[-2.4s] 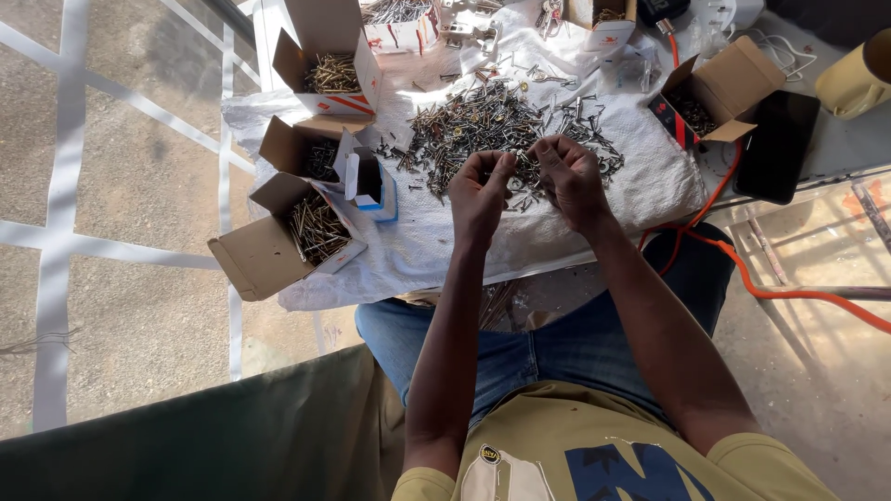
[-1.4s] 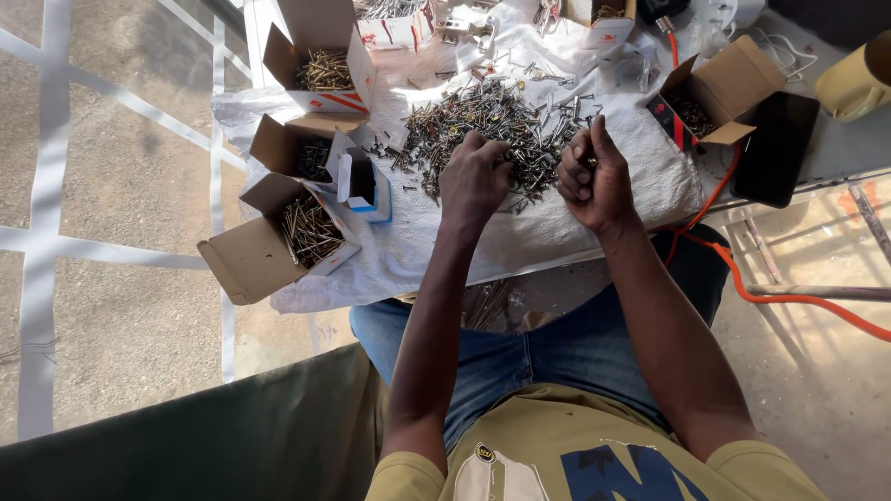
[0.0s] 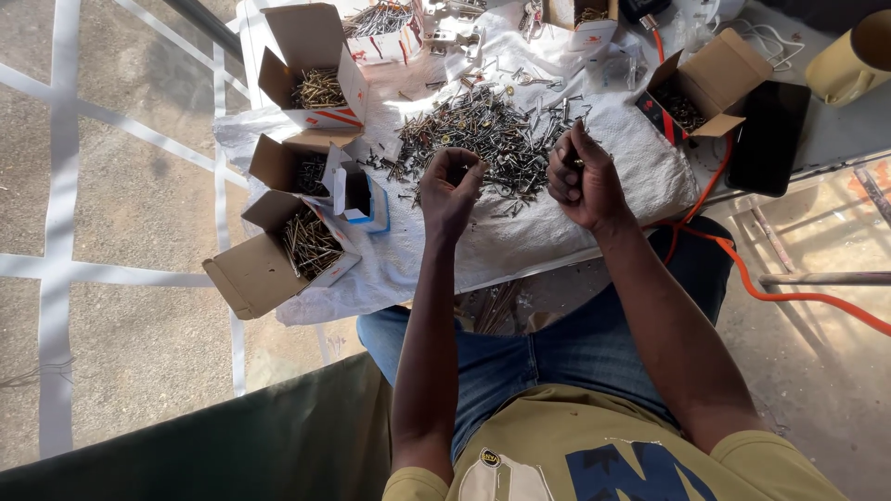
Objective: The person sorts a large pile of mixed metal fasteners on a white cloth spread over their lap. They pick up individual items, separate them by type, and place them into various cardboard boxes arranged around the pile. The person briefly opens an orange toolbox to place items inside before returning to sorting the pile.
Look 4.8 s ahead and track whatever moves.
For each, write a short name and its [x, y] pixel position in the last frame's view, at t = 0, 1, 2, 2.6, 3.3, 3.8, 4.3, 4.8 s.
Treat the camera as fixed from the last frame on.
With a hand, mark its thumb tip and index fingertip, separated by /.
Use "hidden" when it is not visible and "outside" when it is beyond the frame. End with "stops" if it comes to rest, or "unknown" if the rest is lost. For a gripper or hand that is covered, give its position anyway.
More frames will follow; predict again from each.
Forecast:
handful of small brass fasteners: [575, 164] [550, 177] [576, 162] stops
left hand: [482, 162]/[475, 158] [531, 161]/[524, 140] [453, 126]/[447, 120] [460, 124]/[460, 119] [478, 115]/[473, 120] [567, 132]/[566, 116] [486, 123]/[483, 121] [488, 121]/[485, 121]
right hand: [582, 120]/[562, 155] [542, 139]/[534, 165] [577, 127]/[563, 153] stops

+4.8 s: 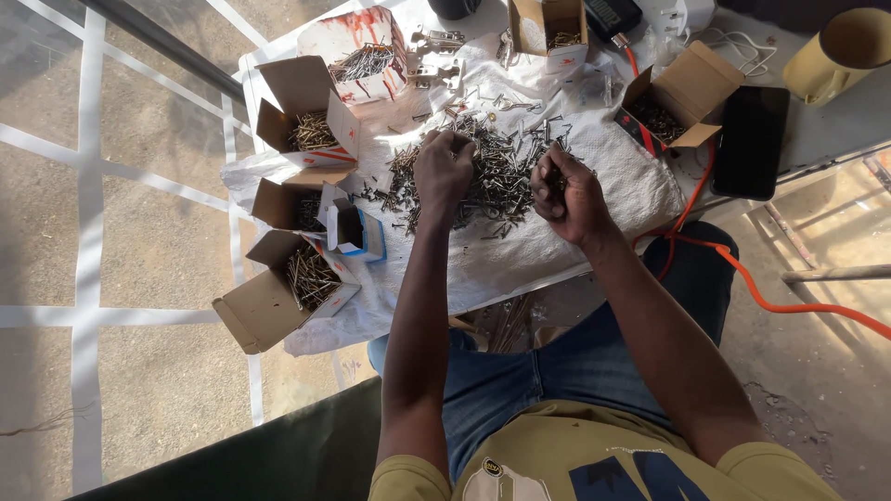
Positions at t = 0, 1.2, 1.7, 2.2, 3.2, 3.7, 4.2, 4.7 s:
left hand: [474, 146]/[471, 146] [482, 129]/[478, 136] [445, 113]/[447, 126] [432, 118]/[439, 130] [438, 104]/[442, 123] [503, 120]/[494, 115] [446, 95]/[454, 111] [423, 150]/[444, 174]

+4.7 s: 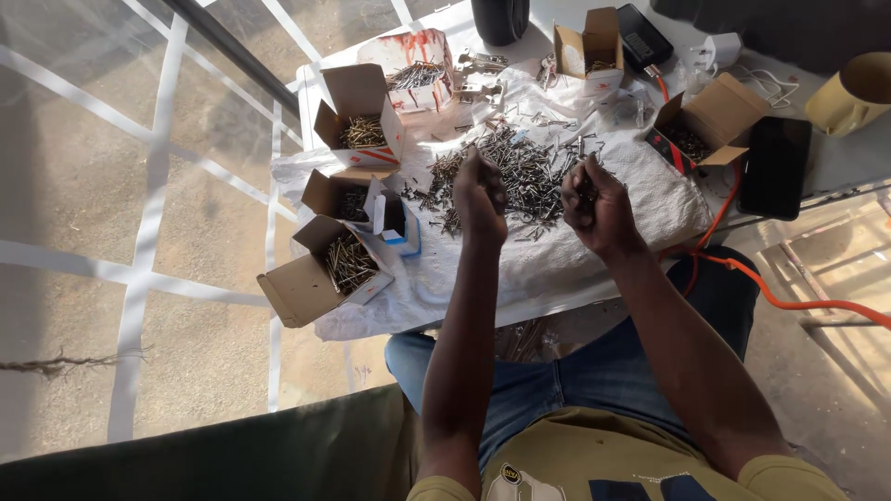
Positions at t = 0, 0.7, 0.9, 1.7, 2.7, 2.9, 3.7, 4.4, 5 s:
small blue and white cardboard box: [395, 223] [395, 223] [395, 223] [386, 214] [378, 210] [379, 211] [385, 217] [387, 214] [392, 227]
handful of small brass fasteners: [586, 191] [531, 251] [525, 245] [410, 209] [374, 203] hidden hidden hidden hidden
left hand: [472, 148]/[489, 171] [499, 215]/[488, 212] [390, 216]/[346, 223] [375, 231]/[355, 221] [377, 229]/[358, 219] [378, 231]/[363, 219] [380, 226]/[356, 228] [383, 221]/[364, 220] [439, 242]/[422, 242]
right hand: [590, 153]/[576, 181] [513, 210]/[512, 231] [521, 213]/[512, 229] [384, 189]/[379, 197] [355, 170]/[355, 198] [353, 172]/[352, 199] [439, 202]/[435, 189] [440, 203]/[439, 190] [545, 233]/[542, 228]

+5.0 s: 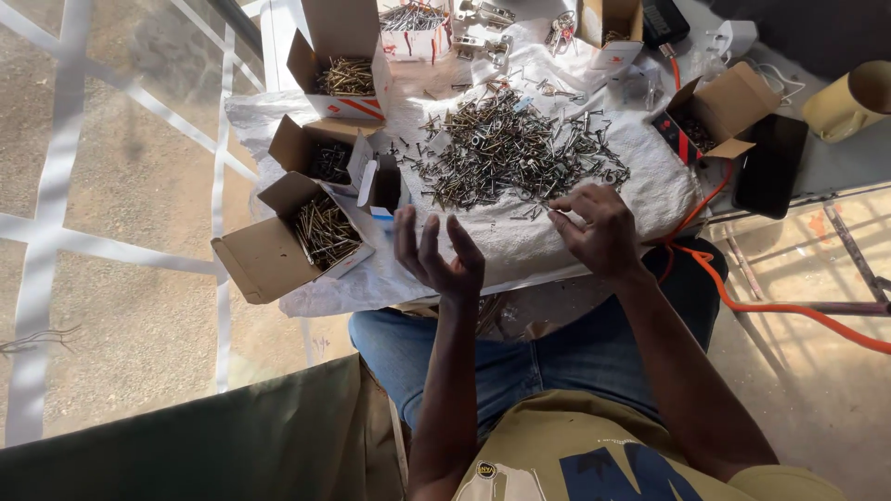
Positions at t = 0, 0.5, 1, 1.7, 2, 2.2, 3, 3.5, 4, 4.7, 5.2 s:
small bunch of screws: hidden hidden hidden hidden hidden hidden [511, 193] [504, 195] [501, 205] [492, 207] [449, 215]
left hand: [452, 216]/[435, 215] [508, 235]/[510, 236] [521, 223]/[516, 220] [502, 208]/[499, 208] [518, 212]/[505, 211] [515, 208]/[506, 210] [513, 196]/[509, 181] [502, 202]/[505, 192] [498, 215]/[506, 199] [468, 203]/[477, 199] [435, 208]/[439, 206]
right hand: [555, 212]/[553, 207] [547, 217]/[543, 209] [535, 216]/[539, 209] [536, 202]/[538, 199] [538, 206]/[541, 202] [539, 207]/[546, 204] [513, 195]/[517, 189] [508, 208]/[502, 202] [503, 218]/[499, 220] [508, 208]/[508, 214] [504, 189]/[502, 182]

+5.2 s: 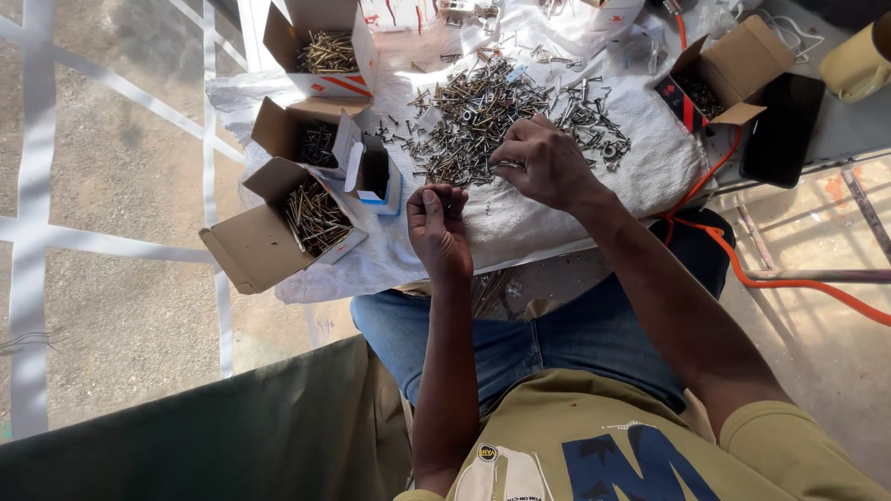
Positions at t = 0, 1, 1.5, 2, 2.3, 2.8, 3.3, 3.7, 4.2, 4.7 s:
small bunch of screws: [441, 199] [445, 196] [458, 184] [448, 188] stops
left hand: [426, 193]/[431, 190] [451, 184]/[451, 181] [455, 185]/[457, 180] [449, 189]/[451, 184] stops
right hand: [497, 169]/[496, 162] [477, 177]/[477, 169] [462, 187]/[465, 179] [498, 177]/[496, 165] [497, 172]/[500, 168] [539, 142]/[532, 140] [513, 173]/[515, 166] [495, 164]/[493, 155] [516, 139]/[514, 137] [553, 134]/[544, 130]

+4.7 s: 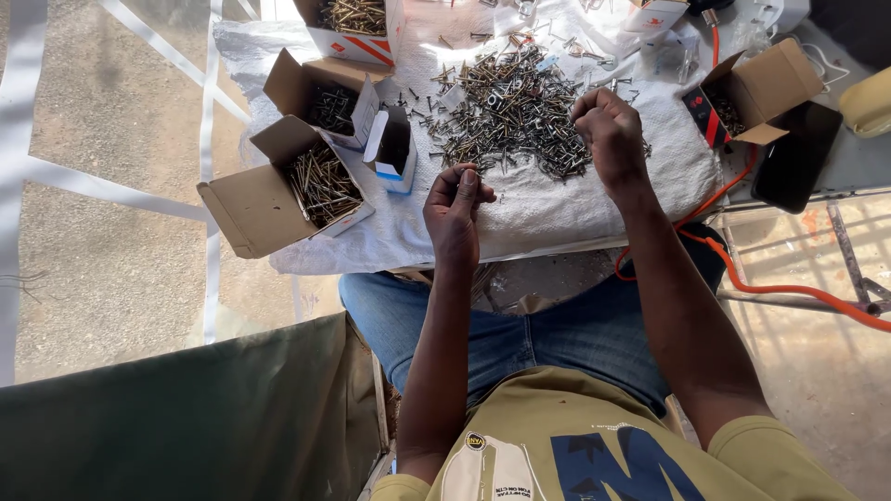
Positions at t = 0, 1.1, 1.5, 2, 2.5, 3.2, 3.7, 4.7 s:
right hand: [583, 127]/[575, 122] [557, 125]/[554, 135] [537, 162]/[541, 160] [536, 151]/[536, 150] [572, 128]/[563, 131] [546, 164]/[543, 168] [551, 146]/[545, 144] [498, 168]/[503, 166]

